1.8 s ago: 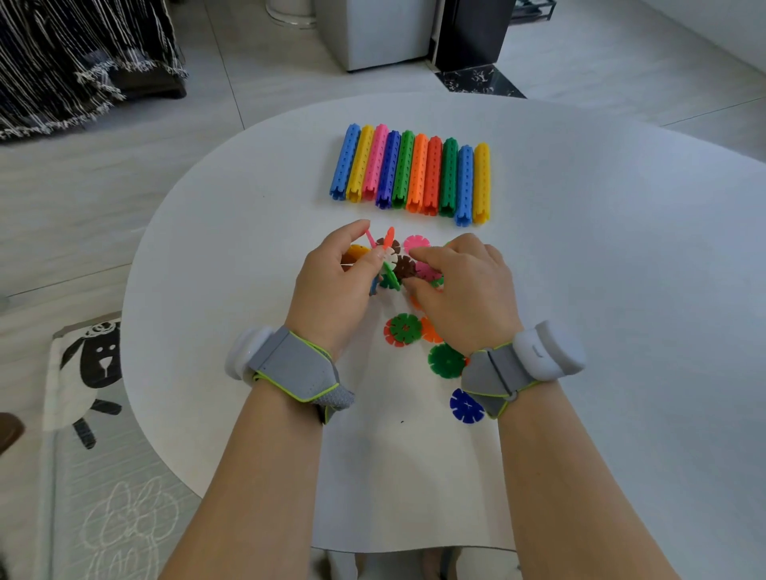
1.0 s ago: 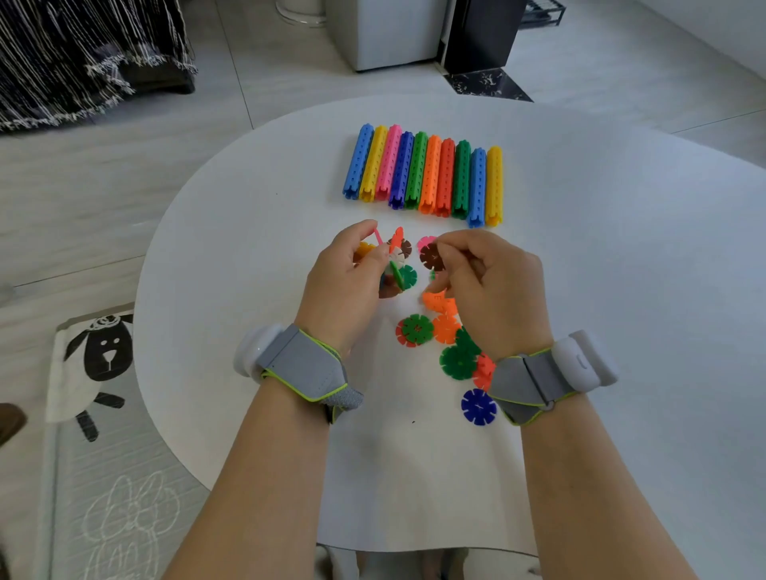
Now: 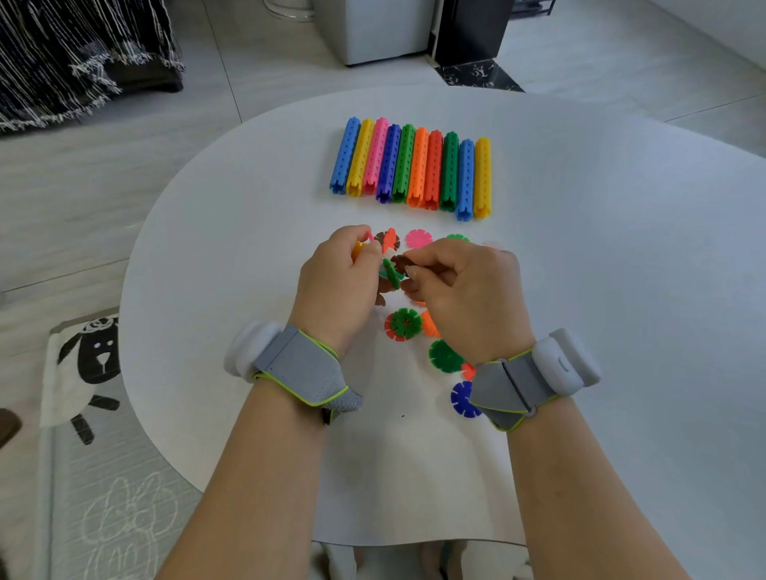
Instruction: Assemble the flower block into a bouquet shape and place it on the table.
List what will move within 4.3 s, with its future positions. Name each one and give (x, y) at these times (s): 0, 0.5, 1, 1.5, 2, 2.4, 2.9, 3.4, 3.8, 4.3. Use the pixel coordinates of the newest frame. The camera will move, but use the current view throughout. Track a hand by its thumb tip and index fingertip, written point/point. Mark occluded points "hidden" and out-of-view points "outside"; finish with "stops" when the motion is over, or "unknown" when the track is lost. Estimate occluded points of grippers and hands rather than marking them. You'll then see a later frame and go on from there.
multicoloured flower-disc assembly: (379, 257) (384, 256) (362, 243) (383, 254) (387, 257) (386, 258) (389, 265) (422, 242) (514, 218) (531, 223)
brown flower disc: (402, 265) (403, 266) (386, 254) (400, 273) (403, 277) (402, 277) (403, 289) (433, 264) (511, 241) (522, 239)
orange flower disc: (422, 294) (422, 294) (422, 294) (423, 287) (419, 263) (414, 268) (409, 270) (440, 249) (530, 225) (541, 236)
left hand: (367, 234)/(373, 221) (377, 236)/(386, 219) (365, 230)/(353, 224) (381, 236)/(379, 225) (385, 235)/(383, 219) (385, 236)/(399, 231) (392, 241)/(410, 237) (385, 213)/(389, 194) (465, 226)/(468, 186) (464, 233)/(469, 202)
right hand: (415, 264)/(401, 252) (416, 263)/(402, 249) (430, 265)/(421, 243) (419, 278)/(429, 275) (426, 264)/(429, 263) (423, 268)/(421, 267) (417, 270)/(413, 269) (448, 252)/(445, 247) (531, 225)/(524, 227) (557, 235)/(555, 222)

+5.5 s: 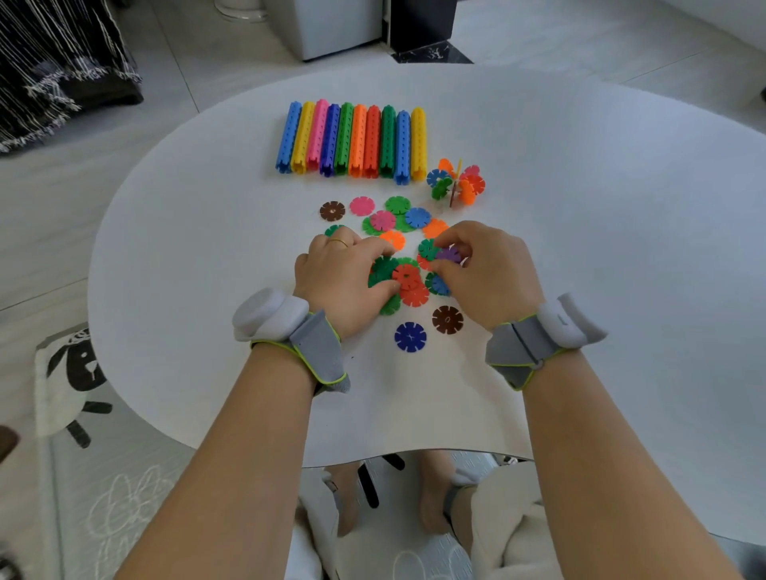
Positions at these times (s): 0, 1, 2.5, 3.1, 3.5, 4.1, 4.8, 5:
dark green flower disc: (383, 270) (370, 258) (368, 244) (352, 233) (355, 229) (358, 233) stops
light blue flower disc: (438, 283) (412, 280) (383, 247) (368, 249) (364, 248) (359, 251) stops
red flower disc: (407, 279) (407, 279) (407, 279) (387, 267) (376, 261) (373, 230) (364, 240) (363, 241)
purple flower disc: (450, 255) (410, 254) stops
left hand: (398, 275)/(393, 243) (371, 247)/(375, 244) (365, 238)/(372, 238) (359, 228)/(352, 233) (353, 220)/(360, 229) (355, 223)/(364, 237) (348, 223)/(357, 237) (347, 222)/(358, 236)
right hand: (434, 257)/(433, 239) (408, 283)/(417, 264) (393, 251)/(396, 254) (382, 258)/(391, 244) (373, 267)/(390, 254) (389, 244)/(386, 240) (383, 248)/(381, 247) (383, 250)/(381, 249)

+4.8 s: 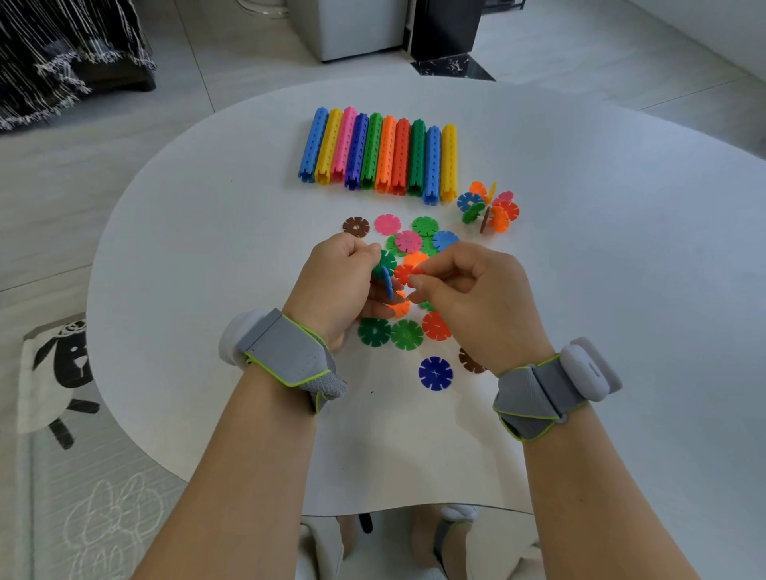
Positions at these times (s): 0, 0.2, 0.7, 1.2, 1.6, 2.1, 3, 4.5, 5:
dark green flower disc: (384, 263) (385, 263) (388, 264) (389, 240) (379, 247) (403, 256) (400, 253) (404, 263) (398, 261)
light blue flower disc: (388, 282) (388, 282) (393, 284) (395, 264) hidden hidden hidden hidden hidden
red flower disc: (405, 275) (404, 276) (401, 270) (408, 249) (393, 263) (410, 276) (404, 278) (405, 289) (396, 288)
purple flower disc: (441, 284) (441, 284) (441, 284) (441, 284) (441, 284) (444, 277) (424, 268) (417, 276) (415, 290)
left hand: (375, 244)/(385, 261) (374, 243)/(386, 260) (379, 244)/(384, 266) (399, 232)/(388, 233) (379, 238)/(394, 251) (395, 251)/(417, 251) (394, 246)/(413, 260) (391, 256)/(421, 267) (392, 248)/(407, 243)
right hand: (412, 275)/(412, 275) (412, 277)/(413, 278) (409, 271)/(406, 273) (415, 249)/(408, 246) (424, 290)/(426, 270) (431, 277)/(441, 259) (426, 267)/(435, 264) (423, 280)/(422, 280) (420, 327)/(427, 308)

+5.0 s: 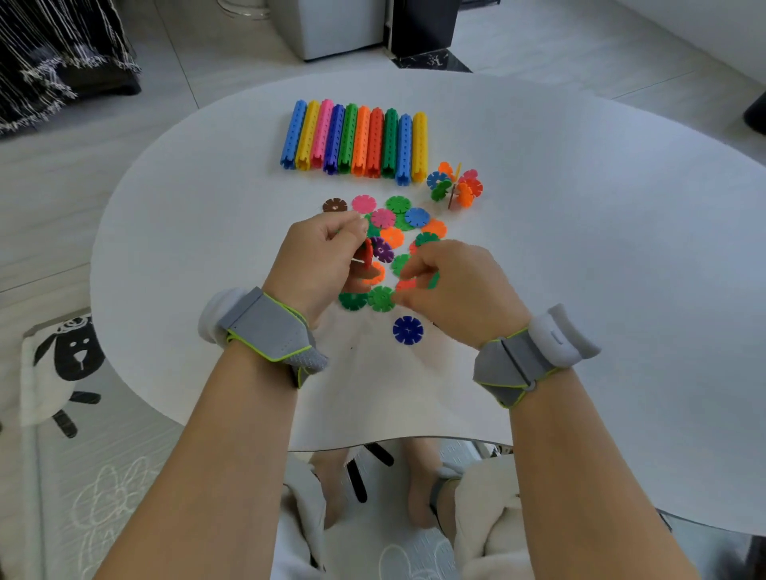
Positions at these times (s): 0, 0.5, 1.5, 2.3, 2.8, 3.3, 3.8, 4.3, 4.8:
dark green flower disc: (369, 230) (382, 242) (344, 231) (334, 230) (335, 232) (336, 236) (353, 219) (334, 223) (321, 223)
light blue flower disc: hidden hidden hidden hidden hidden hidden (334, 222) (313, 223) (299, 223)
red flower disc: (367, 252) (380, 261) (334, 243) (310, 250) hidden hidden hidden hidden hidden
purple flower disc: (382, 250) (393, 260) (351, 244) (327, 250) (331, 255) (339, 257) (354, 246) (331, 251) (320, 251)
dark blue flower disc: (408, 330) (401, 298) (368, 236) (342, 246) (344, 247) (346, 245) (363, 232) (346, 240) (333, 239)
left hand: (363, 218)/(375, 213) (374, 225)/(387, 220) (330, 206)/(358, 214) (306, 219)/(334, 212) (311, 218)/(339, 214) (320, 219)/(349, 214) (347, 223)/(343, 200) (328, 227)/(324, 203) (310, 226)/(306, 202)
right hand: (392, 289)/(399, 274) (396, 294)/(406, 289) (379, 245)/(380, 240) (354, 250)/(350, 249) (354, 250)/(351, 246) (357, 248)/(351, 246) (371, 238)/(365, 234) (364, 264)/(373, 243) (347, 261)/(354, 250)

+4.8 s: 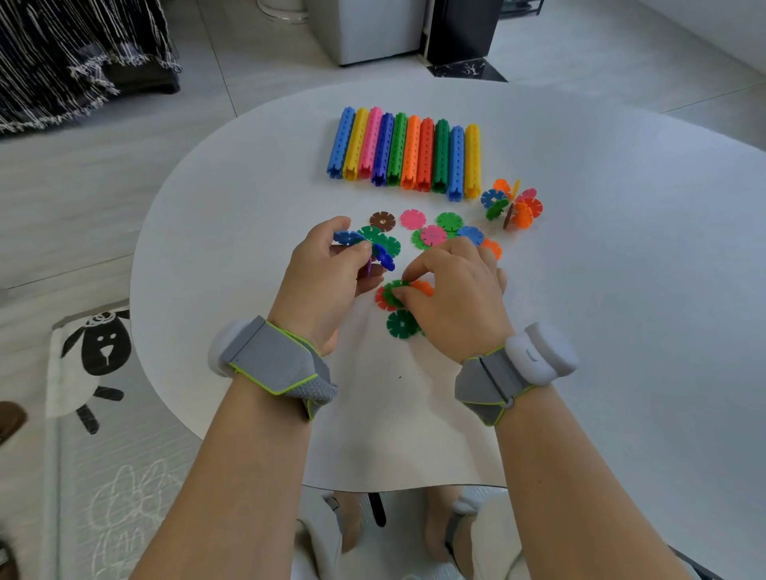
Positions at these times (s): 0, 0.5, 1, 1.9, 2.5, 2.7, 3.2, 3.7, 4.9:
dark green flower disc: (371, 239) (398, 242) (403, 232) (405, 233) (412, 239) (411, 251) (422, 244) (433, 237) (433, 239)
light blue flower disc: (348, 238) (376, 240) (382, 229) (377, 227) hidden hidden hidden (414, 228) (422, 228)
purple flower disc: (369, 269) (394, 271) (399, 260) (393, 256) hidden hidden hidden hidden hidden
dark blue flower disc: (383, 257) (409, 261) (414, 250) (412, 253) (416, 263) (413, 274) (427, 263) (429, 263) (420, 263)
pink flower disc: (433, 236) (433, 236) (429, 236) (428, 245) (426, 248) (423, 260) (437, 248) (445, 255) (439, 263)
orange flower disc: (491, 249) hidden hidden hidden hidden hidden hidden hidden (460, 256)
green flower disc: (396, 293) (418, 281) (418, 281) (418, 281) (418, 281) (418, 281) (418, 281) hidden hidden
left hand: (361, 242)/(356, 216) (388, 243)/(384, 220) (393, 232)/(388, 207) (385, 233)/(399, 225) (395, 242)/(410, 238) (396, 252)/(411, 253) (413, 235)/(426, 218) (422, 233)/(411, 211) (413, 234)/(422, 216)
right hand: (395, 280)/(402, 268) (455, 252)/(461, 239) (425, 231)/(438, 217) (432, 243)/(435, 242) (435, 251)/(429, 251) (433, 263)/(426, 262) (444, 250)/(441, 251) (454, 251)/(456, 242) (459, 257)/(463, 252)

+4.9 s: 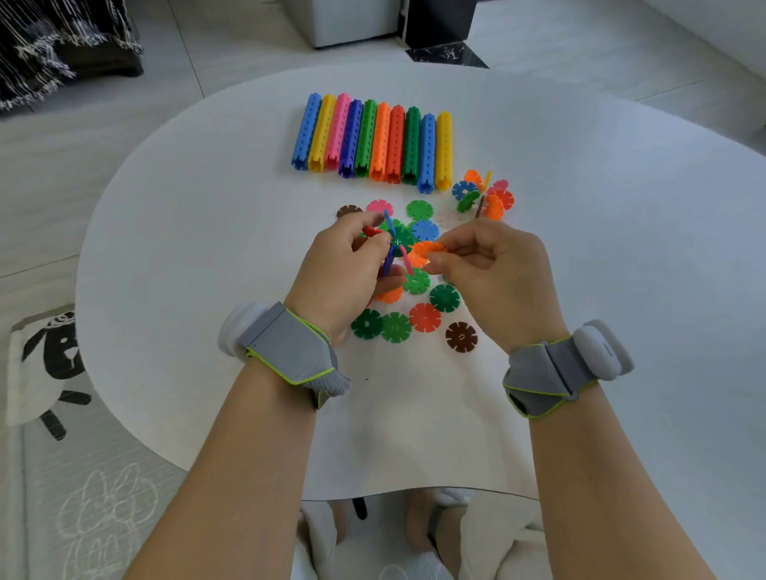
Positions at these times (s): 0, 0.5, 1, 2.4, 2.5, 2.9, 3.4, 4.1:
dark green flower disc: (401, 234) (400, 233) (394, 234) hidden hidden hidden hidden (370, 239)
light blue flower disc: (389, 222) (389, 223) (384, 226) (383, 229) (384, 231) (385, 233) (386, 235) (369, 217)
red flower disc: (371, 231) (370, 229) hidden hidden hidden hidden hidden (350, 221)
pink flower disc: (406, 259) (403, 259) (395, 255) (390, 259) (390, 261) (388, 266) (388, 271) (365, 261)
orange flower disc: (429, 251) (423, 249) (418, 243) (406, 250) (404, 249) (401, 253) (400, 256) (380, 258)
left hand: (379, 230)/(389, 210) (384, 225)/(394, 217) (374, 221)/(391, 218) (369, 223)/(390, 213) (369, 224)/(393, 213) (373, 230)/(407, 227) (376, 231)/(406, 231) (363, 230)/(357, 218)
right hand: (427, 253)/(429, 248) (425, 250)/(426, 246) (419, 248)/(424, 245) (410, 254)/(407, 251) (409, 254)/(403, 252) (407, 259)/(404, 255) (404, 260)/(402, 261) (436, 267)/(404, 241)

